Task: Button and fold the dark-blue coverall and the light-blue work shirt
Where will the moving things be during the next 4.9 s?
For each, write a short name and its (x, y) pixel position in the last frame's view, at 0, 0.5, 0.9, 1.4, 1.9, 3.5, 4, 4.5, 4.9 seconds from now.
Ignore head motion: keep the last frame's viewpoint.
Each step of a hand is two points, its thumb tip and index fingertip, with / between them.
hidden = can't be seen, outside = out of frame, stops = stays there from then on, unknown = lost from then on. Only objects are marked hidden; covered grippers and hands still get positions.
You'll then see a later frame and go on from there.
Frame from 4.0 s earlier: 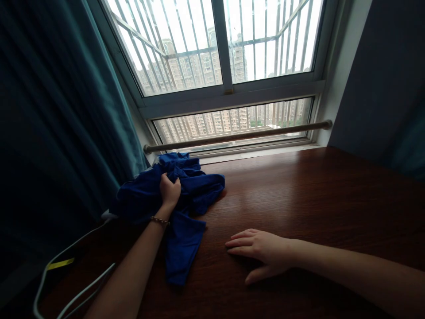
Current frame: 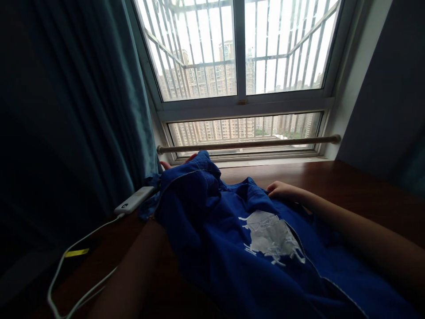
dark-blue coverall with reflective stripes: (259, 246) (270, 228) (276, 235) (282, 245) (281, 229) (296, 248) (274, 269) (279, 251) (282, 243)
right hand: (267, 195)/(267, 195) (339, 140)/(339, 136) (310, 147)/(314, 143) (279, 250)/(257, 234) (295, 172)/(296, 165) (334, 283)/(306, 257) (303, 300)/(266, 256) (261, 205)/(256, 193) (263, 190)/(261, 179)

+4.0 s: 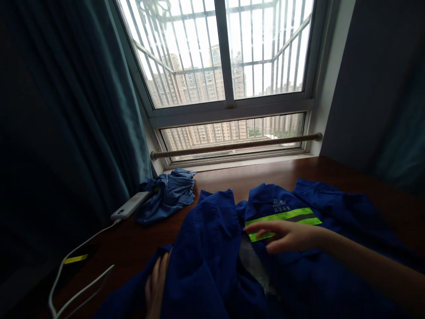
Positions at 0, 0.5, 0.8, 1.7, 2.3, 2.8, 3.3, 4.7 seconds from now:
dark-blue coverall with reflective stripes: (262, 257) (267, 241) (269, 234) (263, 226) (258, 222) (258, 225) stops
left hand: (171, 271)/(172, 253) (154, 261)/(161, 256) (161, 218)/(164, 215) (232, 173)/(225, 173) (217, 164)/(217, 163) (215, 175)/(215, 175) (213, 176)/(212, 173) (235, 180)/(236, 181)
right hand: (274, 270)/(249, 242) (251, 201)/(247, 191) (253, 187)/(251, 178) (258, 175)/(263, 172) (268, 171)/(268, 170) (270, 171)/(273, 165) (277, 169)/(278, 167) (248, 181)/(251, 179)

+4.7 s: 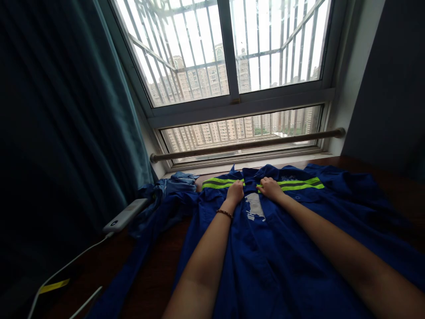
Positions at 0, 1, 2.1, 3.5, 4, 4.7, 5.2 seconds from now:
left hand: (242, 186)/(244, 187) (247, 189)/(246, 190) (246, 189)/(245, 192) (252, 191)/(255, 190) (265, 196)/(260, 193) (263, 198)/(261, 195) (260, 195)/(258, 191)
right hand: (258, 187)/(261, 184) (271, 172)/(270, 162) (254, 201)/(260, 202) (269, 193)/(265, 192) (266, 188)/(264, 186) (262, 192)/(263, 191) (262, 190)/(263, 188)

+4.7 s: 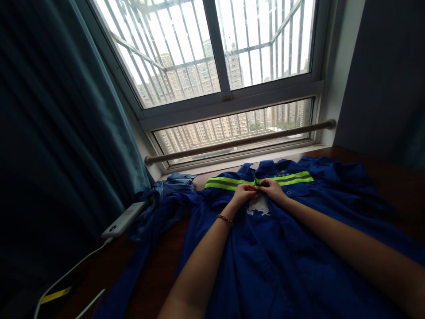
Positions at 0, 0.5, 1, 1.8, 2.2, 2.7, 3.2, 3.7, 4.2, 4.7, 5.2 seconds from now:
left hand: (259, 193)/(257, 190) (256, 190)/(255, 186) (255, 185)/(253, 182) (255, 184)/(253, 183) (255, 180)/(255, 184) (255, 183)/(253, 183) (253, 182)/(251, 182) (253, 184)/(253, 184) (254, 185)/(254, 186) (255, 184)/(254, 184) (249, 196)/(250, 194)
right hand: (258, 187)/(259, 186) (258, 185)/(259, 183) (257, 182)/(256, 180) (258, 180)/(256, 180) (256, 183)/(253, 183) (256, 185)/(258, 182) (256, 182)/(256, 182) (257, 182)/(258, 184) (257, 183)/(258, 186) (258, 182)/(260, 184) (261, 198)/(261, 198)

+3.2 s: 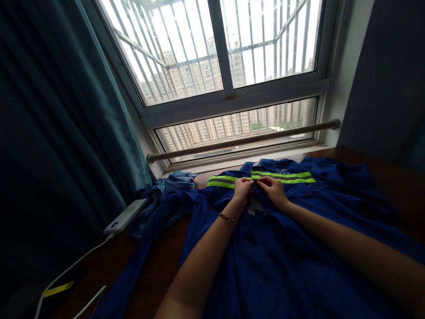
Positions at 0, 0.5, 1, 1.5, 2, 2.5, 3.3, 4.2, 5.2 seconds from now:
left hand: (255, 182)/(253, 182) (255, 183)/(255, 183) (256, 185)/(255, 185) (257, 184)/(256, 183) (250, 196)/(251, 194) (242, 189)/(246, 184) (246, 195)/(246, 194) (257, 199)/(254, 196) (251, 187)/(252, 184)
right hand: (258, 182)/(258, 182) (259, 182)/(260, 184) (259, 182)/(260, 185) (260, 181)/(262, 183) (263, 197)/(262, 197) (259, 180)/(258, 181) (264, 181)/(262, 175) (265, 187)/(265, 181) (264, 181)/(262, 179)

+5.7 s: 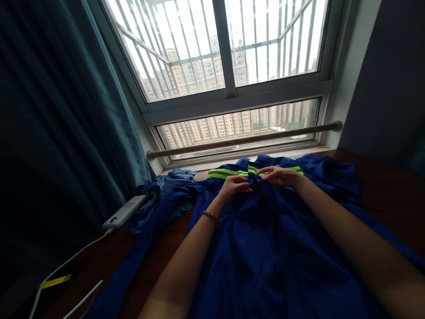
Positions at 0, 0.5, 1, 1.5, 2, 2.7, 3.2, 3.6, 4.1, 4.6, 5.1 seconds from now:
left hand: (250, 185)/(249, 182) (254, 187)/(250, 184) (253, 188)/(250, 185) (256, 189)/(253, 187) (256, 189)/(254, 186) (252, 188)/(256, 187) (256, 199)/(259, 196) (254, 192)/(255, 187) (258, 196)/(259, 191) (261, 203)/(261, 204) (244, 202)/(247, 202)
right hand: (265, 180)/(257, 174) (260, 181)/(254, 175) (258, 180)/(254, 176) (256, 185)/(254, 181) (255, 186)/(254, 186) unknown

